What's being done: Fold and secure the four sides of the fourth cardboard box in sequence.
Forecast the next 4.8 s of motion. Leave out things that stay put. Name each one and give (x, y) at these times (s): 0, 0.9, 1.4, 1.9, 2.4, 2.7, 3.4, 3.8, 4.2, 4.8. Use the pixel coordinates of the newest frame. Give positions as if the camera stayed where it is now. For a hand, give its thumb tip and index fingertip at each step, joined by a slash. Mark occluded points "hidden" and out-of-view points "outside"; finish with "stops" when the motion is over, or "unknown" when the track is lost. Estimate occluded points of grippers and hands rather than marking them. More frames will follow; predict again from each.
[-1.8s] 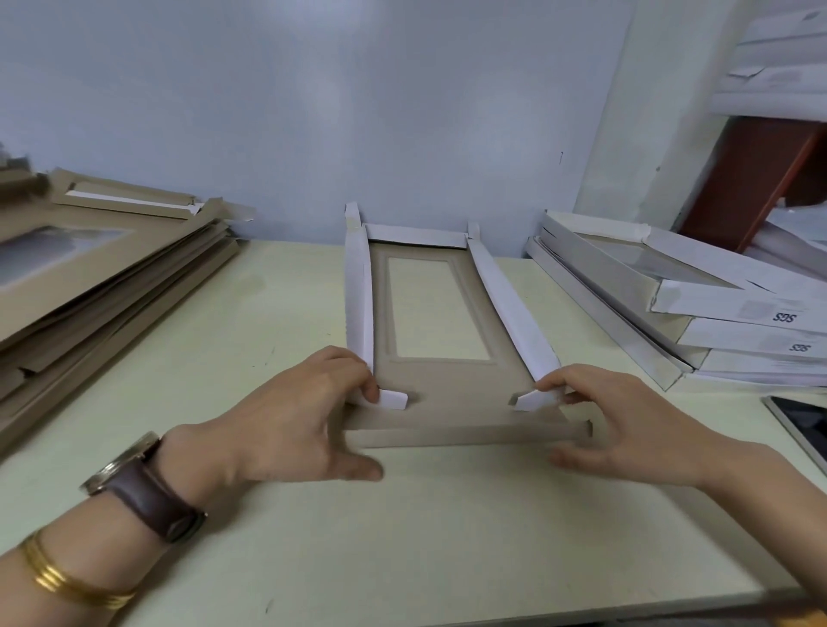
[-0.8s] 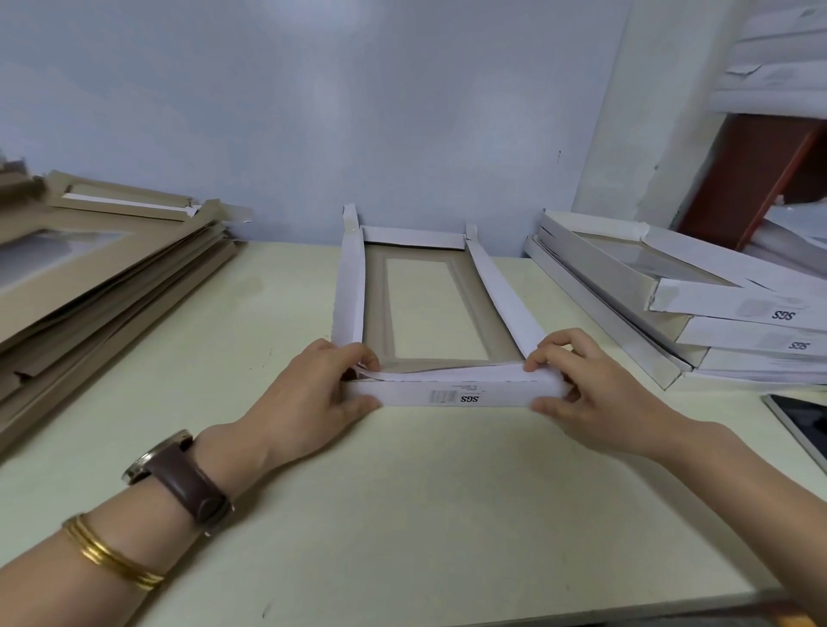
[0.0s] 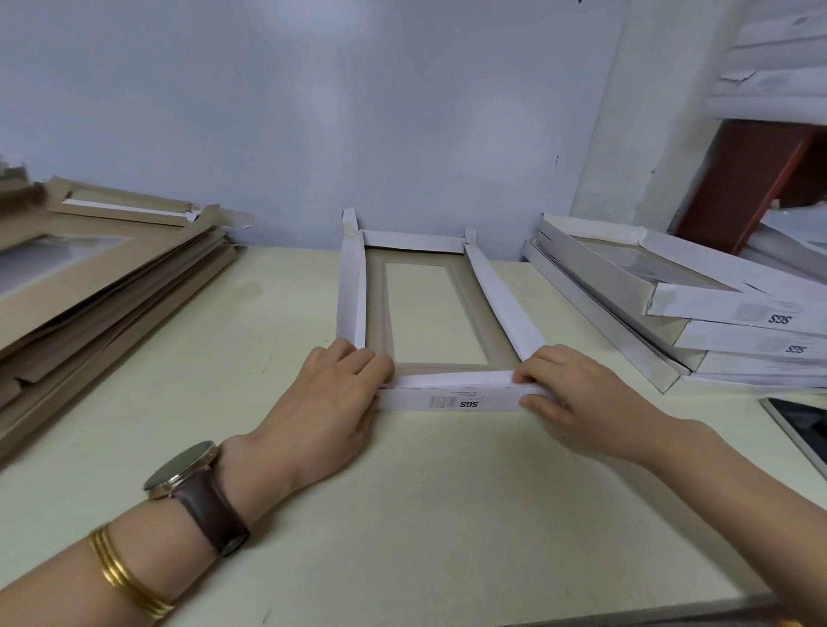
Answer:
left hand: (367, 388)/(384, 384) (439, 385)/(424, 401) (400, 390)/(393, 399) (396, 388)/(392, 395) (396, 389)/(392, 397) (395, 388)/(391, 397) (393, 388)/(389, 396) (385, 384)/(373, 397) stops
right hand: (523, 393)/(519, 388) (509, 401)/(518, 413) (553, 404)/(556, 413) (529, 381)/(567, 370) (544, 380)/(543, 371) (553, 377)/(550, 386) (501, 374)/(548, 383) (523, 403)/(551, 415) (519, 407)/(537, 403) (526, 412)/(545, 409)

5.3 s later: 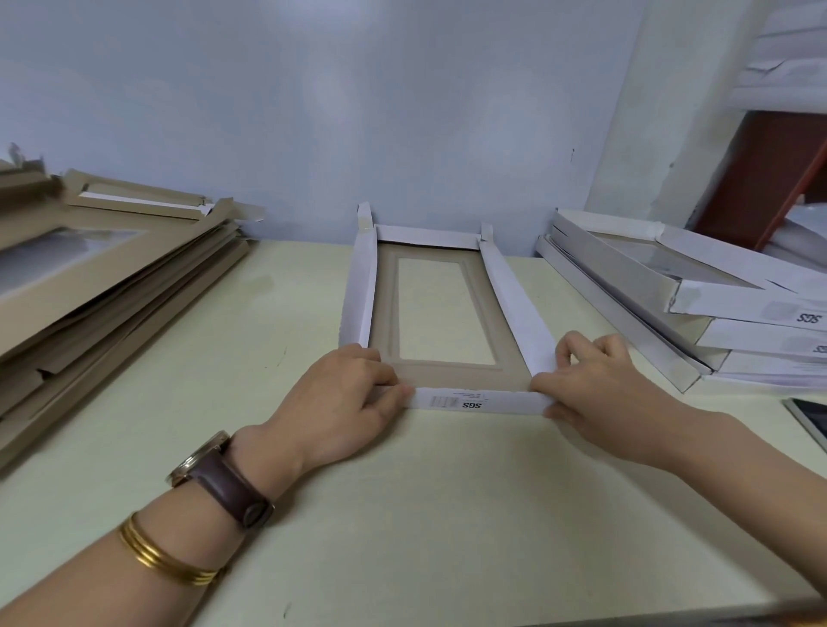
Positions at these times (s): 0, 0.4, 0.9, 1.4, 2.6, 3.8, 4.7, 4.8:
white cardboard box with window: (441, 313) (442, 313) (444, 313) (443, 314) (425, 314) (409, 315) (404, 326) (409, 325)
left hand: (407, 379)/(391, 405) (367, 349)/(359, 348) (354, 369)/(355, 353) (382, 391)/(362, 379) (468, 408)/(474, 408) (336, 342)/(353, 326) (324, 346)/(325, 343) (314, 339)/(327, 329)
right hand: (542, 395)/(540, 396) (547, 394)/(514, 387) (561, 395)/(541, 401) (562, 391)/(542, 399) (471, 414)/(495, 415) (452, 367)/(486, 381) (473, 368)/(517, 384) (481, 389)/(508, 402)

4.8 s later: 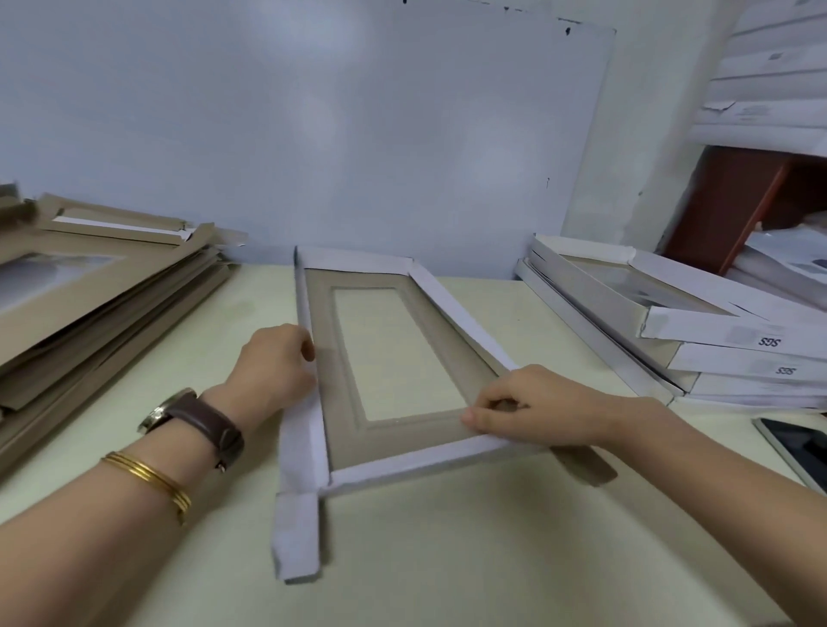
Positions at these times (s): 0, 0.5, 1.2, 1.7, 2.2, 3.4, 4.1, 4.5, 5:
white cardboard box with window: (390, 352) (415, 350) (422, 333) (419, 334) (417, 334) (418, 340) stops
left hand: (294, 366)/(308, 356) (334, 364)/(334, 351) (366, 410)/(364, 420) (360, 406)/(355, 420) (374, 407)/(335, 434) (366, 453)/(348, 405) (362, 457)/(323, 401) (355, 464)/(341, 415) (352, 462)/(348, 408)
right hand: (461, 416)/(489, 428) (479, 455)/(485, 450) (487, 416)/(518, 425) (493, 414)/(510, 420) (482, 421)/(510, 428) (516, 448)/(524, 409) (518, 452)/(532, 423) (526, 460)/(527, 426) (591, 484)/(540, 437)

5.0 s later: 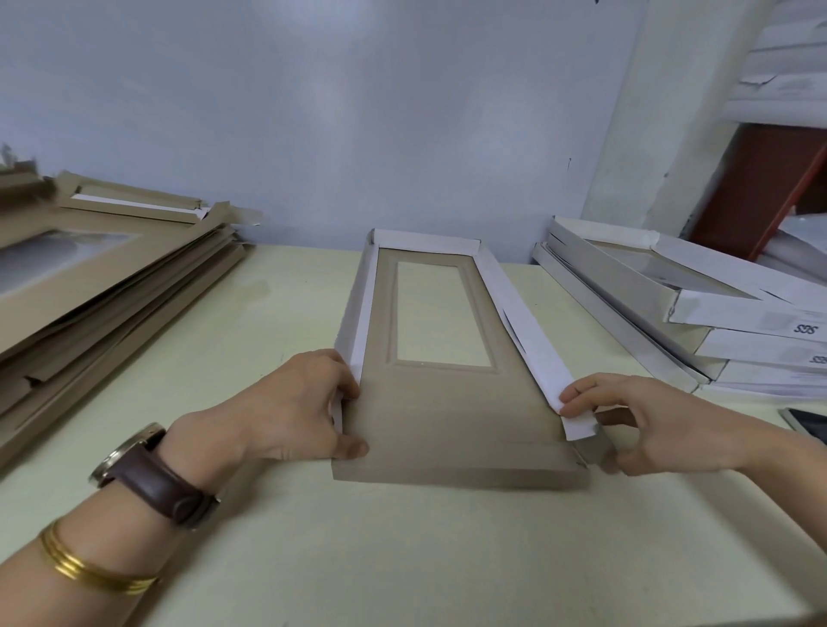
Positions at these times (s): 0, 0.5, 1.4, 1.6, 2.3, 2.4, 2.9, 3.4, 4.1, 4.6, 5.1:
left hand: (370, 441)/(365, 388) (371, 444)/(364, 392) (368, 446)/(363, 394) (368, 446)/(363, 393) (330, 417)/(353, 401) (350, 400)/(350, 401) (381, 378)/(354, 382) (361, 379)/(376, 381) (367, 422)/(383, 394) (364, 372)/(367, 346) (368, 385)/(397, 358)
right hand: (613, 469)/(560, 421) (575, 434)/(562, 424) (588, 383)/(598, 418) (560, 391)/(573, 407) (557, 409)/(529, 386) (557, 409)/(529, 386) (552, 402)/(546, 408) (558, 402)/(557, 405) (563, 455)/(547, 412) (556, 385)/(581, 363) (550, 395)/(532, 372)

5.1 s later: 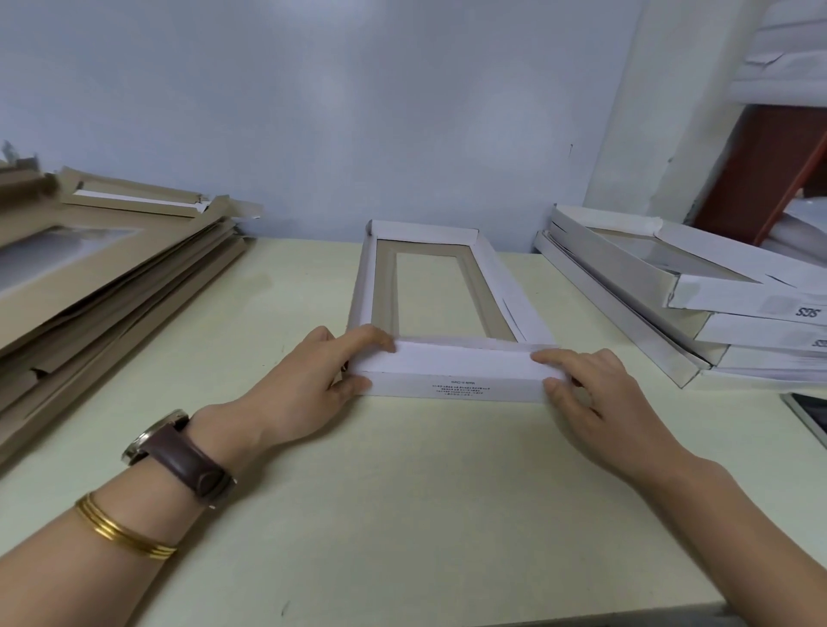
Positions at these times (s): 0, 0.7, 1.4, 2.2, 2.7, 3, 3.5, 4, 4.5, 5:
left hand: (367, 374)/(395, 346) (385, 372)/(395, 371) (421, 377)/(420, 390) (388, 385)/(379, 385) (382, 384)/(361, 392) (386, 388)/(369, 398) (388, 385)/(374, 396) stops
right hand: (549, 382)/(531, 359) (545, 384)/(537, 395) (483, 384)/(495, 403) (543, 396)/(554, 412) (533, 374)/(569, 403) (533, 379)/(557, 368) (534, 381)/(549, 367) (530, 370)/(533, 360) (541, 380)/(541, 379) (556, 372)/(541, 371)

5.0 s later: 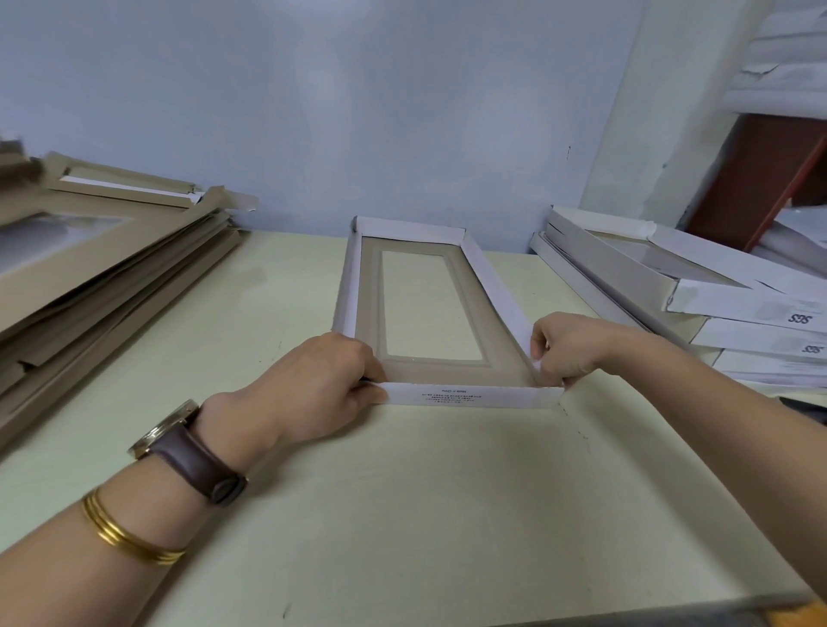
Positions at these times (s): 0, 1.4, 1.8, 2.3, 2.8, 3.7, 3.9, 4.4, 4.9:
left hand: (387, 382)/(377, 393) (386, 379)/(379, 380) (369, 350)/(364, 372) (352, 363)/(336, 356) (357, 355)/(347, 351) (332, 371)/(338, 373) (332, 372)/(334, 367) (382, 403)/(344, 396) (372, 392)/(345, 388)
right hand: (554, 373)/(540, 371) (495, 392)/(499, 395) (488, 387)/(488, 396) (488, 385)/(488, 396) (489, 387)/(488, 396) (490, 385)/(491, 397) (489, 386)/(493, 399) (489, 387)/(494, 394) (517, 385)/(529, 401)

